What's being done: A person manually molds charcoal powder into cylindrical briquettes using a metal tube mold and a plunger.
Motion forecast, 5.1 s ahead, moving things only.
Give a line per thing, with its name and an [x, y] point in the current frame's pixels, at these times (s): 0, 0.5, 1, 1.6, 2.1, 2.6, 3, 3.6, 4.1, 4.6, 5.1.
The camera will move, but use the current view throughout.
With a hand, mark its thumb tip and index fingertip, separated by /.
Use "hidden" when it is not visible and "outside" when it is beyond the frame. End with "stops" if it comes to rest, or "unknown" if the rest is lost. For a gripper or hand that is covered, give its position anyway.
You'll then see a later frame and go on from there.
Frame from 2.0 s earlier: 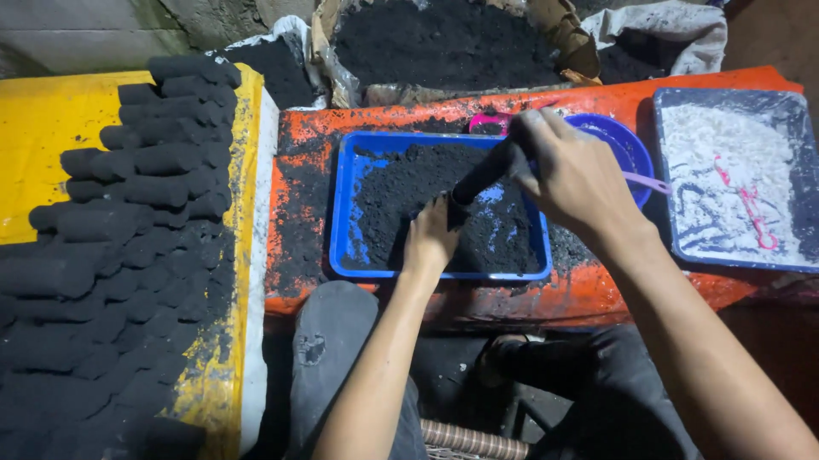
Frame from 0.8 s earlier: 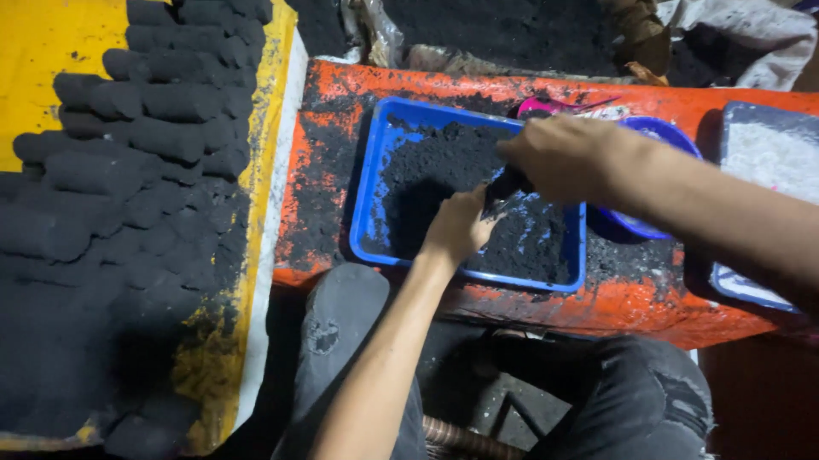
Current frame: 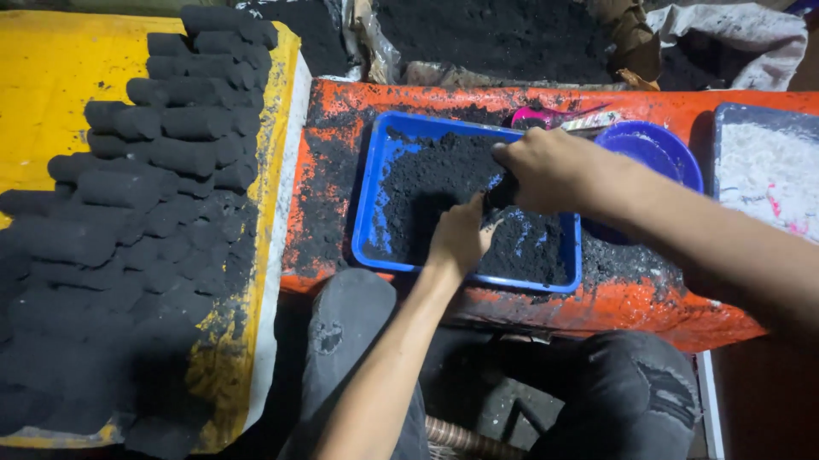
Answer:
metal tube mold: [490, 220] [466, 217] [484, 223] [458, 227] [458, 227] [457, 230] [459, 229] [470, 237] [460, 233] [471, 239] [512, 235]
black plunger rod: [505, 190] [537, 215] [519, 309] [495, 302] [490, 298] [503, 301] [512, 301] [513, 294] [509, 294] [502, 281] [536, 284]
cylindrical charcoal briquette: hidden hidden hidden hidden hidden [471, 189] [474, 189] [487, 187] [466, 182] [467, 199] [478, 224]
left hand: [493, 223]/[484, 205] [475, 220]/[456, 193] [493, 205]/[485, 191] [496, 208]/[490, 219] [497, 210]/[487, 216] [498, 213]/[484, 220] [501, 213]/[489, 222] [517, 221]/[503, 233] [499, 212]/[486, 220] [501, 218]/[501, 229] [534, 215]/[500, 209]
right hand: [520, 195]/[511, 176] [557, 194]/[573, 179] [515, 335]/[529, 315] [492, 331]/[528, 294] [490, 325]/[528, 290] [502, 318]/[515, 296] [505, 315]/[521, 292] [510, 300]/[521, 285] [502, 308]/[518, 286] [556, 274]/[568, 262] [526, 281]/[535, 265]

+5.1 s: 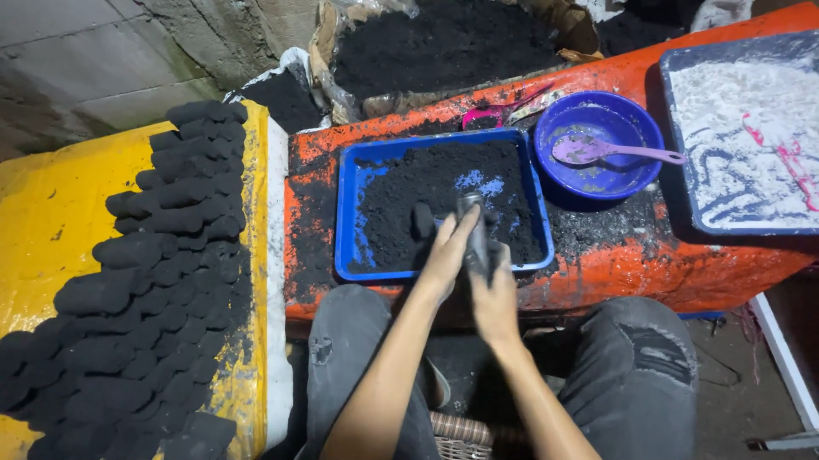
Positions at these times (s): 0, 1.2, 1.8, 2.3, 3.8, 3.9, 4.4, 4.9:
metal tube mold: [472, 225] [489, 191] [469, 184] stops
black plunger rod: [479, 261] [517, 218] [504, 219] stops
cylindrical charcoal briquette: [422, 220] [432, 190] [465, 199] [460, 201] [449, 209] [448, 210] [356, 189] [131, 189]
left hand: [461, 200]/[447, 203] [431, 176]/[421, 167] [464, 191]/[461, 182] [471, 198]/[466, 182] [452, 225]/[438, 193] [453, 230]/[442, 193] [349, 211]/[358, 170] [132, 211]/[117, 164]
right hand: [469, 260]/[479, 245] [506, 220]/[523, 189] [476, 199]/[476, 184] [478, 188]/[476, 180] [473, 207]/[471, 191] [472, 206]/[470, 191] [483, 189]/[476, 188] [476, 195]/[474, 193]

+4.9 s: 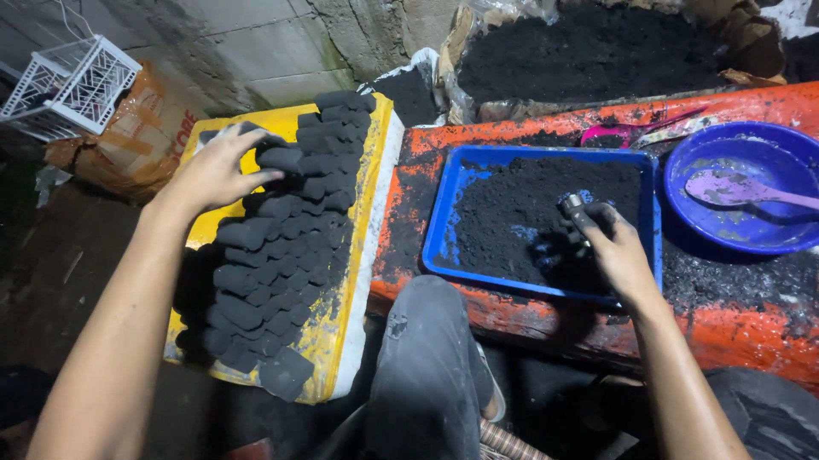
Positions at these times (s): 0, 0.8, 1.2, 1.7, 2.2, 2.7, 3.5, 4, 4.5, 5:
metal tube mold: [572, 207] [572, 207] [572, 207] [575, 212] [588, 180] [569, 174] [490, 197] [482, 202] [486, 198] [508, 183]
black plunger rod: [605, 248] [605, 248] [605, 248] [590, 251] [613, 209] [594, 208] [551, 211] [544, 219] [559, 222] [609, 190]
left hand: [280, 176]/[278, 138] [284, 158]/[270, 118] [501, 118]/[500, 83] [526, 246]/[482, 189] [518, 209]/[511, 191] [558, 176]/[526, 159] [489, 169]/[473, 183] [471, 175]/[462, 187] [480, 166]/[467, 174] [498, 157]/[485, 163]
right hand: [579, 217]/[576, 215] [576, 223]/[575, 217] [626, 234]/[636, 210] [581, 262]/[608, 218] [609, 216]/[625, 198] [587, 217]/[602, 189] [567, 224]/[583, 218] [570, 254]/[579, 223] [594, 261]/[595, 225] [614, 230]/[641, 195]

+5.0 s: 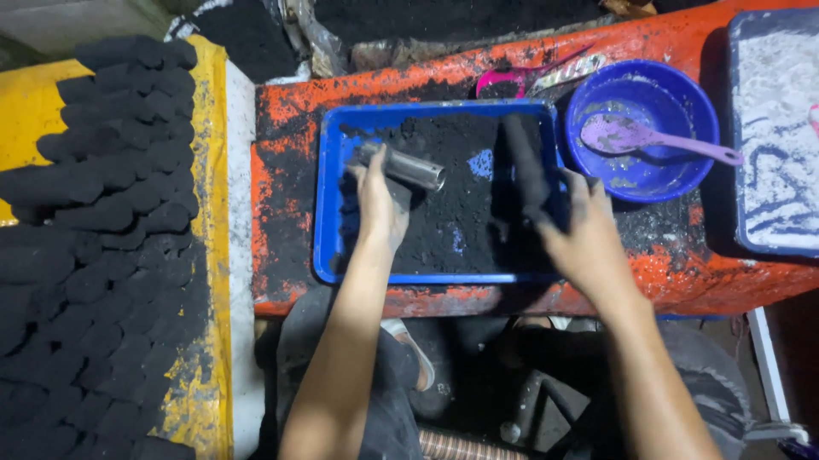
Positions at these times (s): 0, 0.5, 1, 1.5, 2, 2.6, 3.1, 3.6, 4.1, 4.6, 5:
metal tube mold: [407, 167] [458, 145] [468, 145] [356, 135] [371, 135] [463, 178] [454, 176] [402, 163] [409, 166] [454, 178] [456, 181]
black plunger rod: [527, 169] [523, 180] [517, 194] [510, 212] stops
left hand: [388, 137]/[372, 140] [400, 157]/[363, 145] [449, 187]/[403, 136] [387, 153]/[351, 134] [399, 154]/[372, 133] [475, 197]/[453, 166] [471, 199]/[445, 160] [428, 175]/[405, 154] [433, 173]/[412, 161] [469, 197]/[435, 165] [461, 202]/[437, 169]
right hand: [537, 216]/[560, 170] [441, 155]/[467, 130] [471, 155]/[474, 139] [413, 241]/[415, 161] [441, 156]/[438, 157] [535, 61]/[495, 93] [503, 86]/[460, 102] [435, 271]/[422, 226] [449, 262]/[447, 249] [505, 102]/[503, 119] [478, 88]/[461, 100]

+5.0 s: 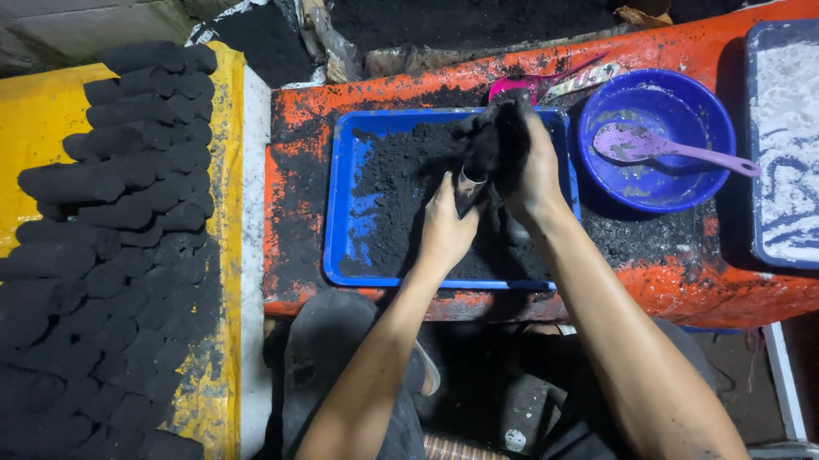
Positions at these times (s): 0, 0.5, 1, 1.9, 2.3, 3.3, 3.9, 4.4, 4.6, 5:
metal tube mold: [470, 187] [421, 185] [398, 174] [458, 187] [450, 180] [438, 184] [463, 195] [469, 188] stops
left hand: [474, 207]/[450, 174] [438, 205]/[417, 180] [418, 194]/[393, 176] [462, 212]/[450, 180] [453, 202]/[442, 182] [460, 200]/[437, 170] [487, 209]/[455, 181] [476, 206]/[459, 185] stops
right hand: [496, 95]/[479, 107] [451, 182]/[469, 126] [454, 262]/[436, 220] [499, 84]/[474, 117] [475, 141]/[465, 135] [458, 247]/[461, 234] [538, 107]/[536, 122] [537, 82]/[497, 94] [524, 80]/[489, 94] [539, 81]/[481, 96]

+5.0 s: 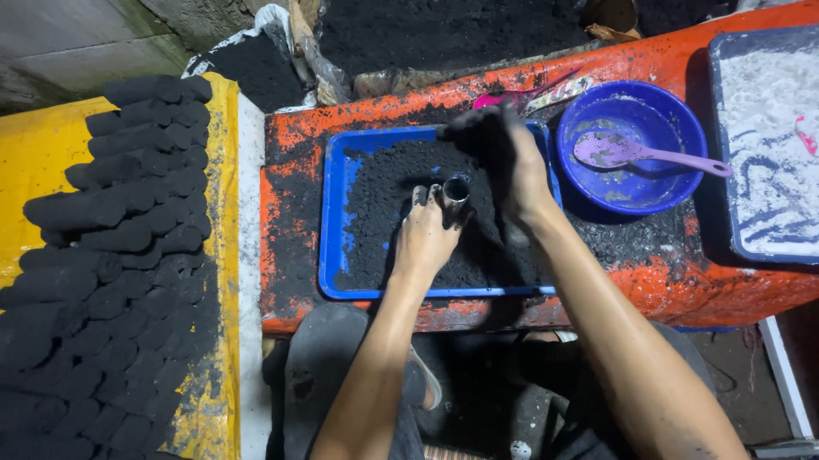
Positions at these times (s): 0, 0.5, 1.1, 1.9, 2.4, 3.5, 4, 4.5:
metal tube mold: [454, 201] [418, 190] [431, 194] [465, 206] [459, 204] [419, 194] [469, 209] [470, 207]
left hand: [456, 216]/[443, 202] [433, 204]/[411, 192] [446, 203]/[422, 197] [472, 221]/[448, 196] [461, 218]/[448, 206] [441, 204]/[413, 201] [482, 224]/[463, 220] [485, 224]/[466, 216]
right hand: [506, 98]/[455, 114] [486, 268]/[486, 250] [485, 283]/[470, 258] [493, 134]/[489, 146] [477, 134]/[455, 142] [455, 255]/[453, 252] [526, 98]/[512, 130] [508, 96]/[488, 115]

